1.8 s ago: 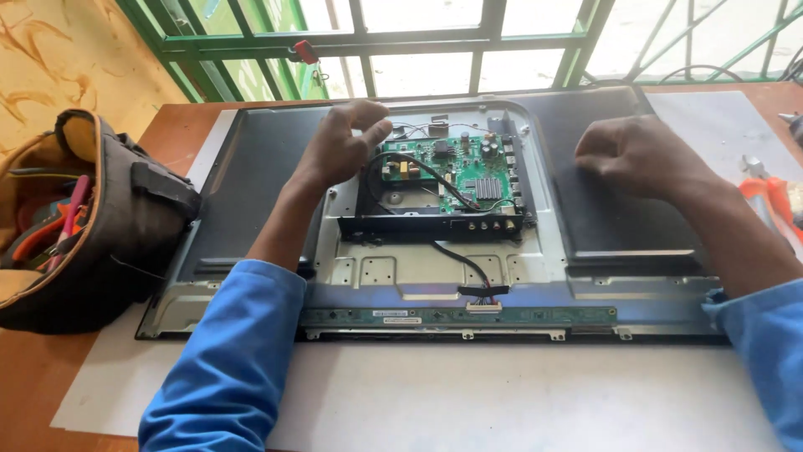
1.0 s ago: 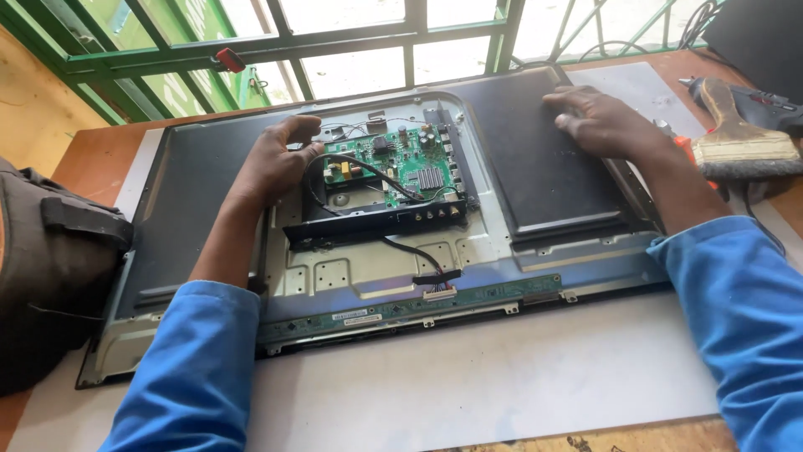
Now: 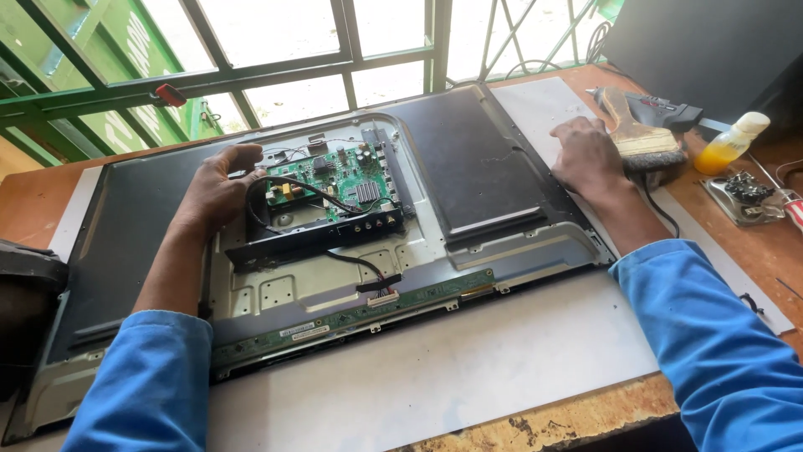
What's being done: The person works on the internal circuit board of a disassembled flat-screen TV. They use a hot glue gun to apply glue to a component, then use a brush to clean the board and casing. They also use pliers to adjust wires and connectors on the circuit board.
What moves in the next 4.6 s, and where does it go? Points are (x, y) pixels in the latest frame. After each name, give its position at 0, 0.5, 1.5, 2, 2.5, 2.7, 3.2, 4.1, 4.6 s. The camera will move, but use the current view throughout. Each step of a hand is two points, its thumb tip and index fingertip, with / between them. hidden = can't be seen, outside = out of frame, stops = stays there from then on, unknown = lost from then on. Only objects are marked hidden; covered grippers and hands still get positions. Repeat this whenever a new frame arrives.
orange-handled pliers: hidden hidden (552, 110) (514, 113) (275, 82) (57, 118) outside outside outside
wooden-handled paintbrush: (637, 136) (637, 136) (617, 146) (568, 150) hidden hidden hidden (577, 141) (577, 141)
hot glue gun: (661, 112) (661, 112) (679, 102) (599, 106) stops
left hand: (266, 174)/(261, 149) (262, 161)/(259, 143) (543, 122)/(562, 129) (519, 99)/(523, 131) (311, 116)/(304, 69) (92, 140)/(74, 109) outside (235, 187)/(257, 174) (241, 157)/(254, 139)
right hand: (564, 148)/(552, 136) (560, 121)/(563, 111) (608, 118)/(625, 112) (564, 131)/(567, 122) unknown

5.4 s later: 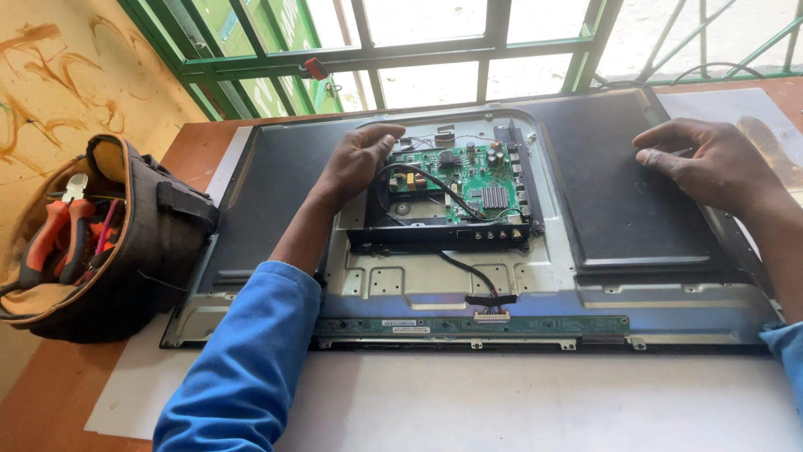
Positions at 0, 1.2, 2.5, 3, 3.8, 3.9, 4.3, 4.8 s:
left hand: (390, 138)/(408, 135) (367, 126)/(385, 133) (380, 130)/(391, 148) (385, 143)/(388, 150) (383, 139)/(390, 158) (384, 140)/(390, 157) (397, 126)/(395, 135) (495, 245)/(477, 155)
right hand: (642, 156)/(637, 150) (535, 225)/(525, 165) (599, 191)/(613, 155) (700, 156)/(679, 149) (736, 182)/(792, 148) (737, 161)/(781, 141) (613, 163)/(636, 127) (531, 249)/(531, 178)

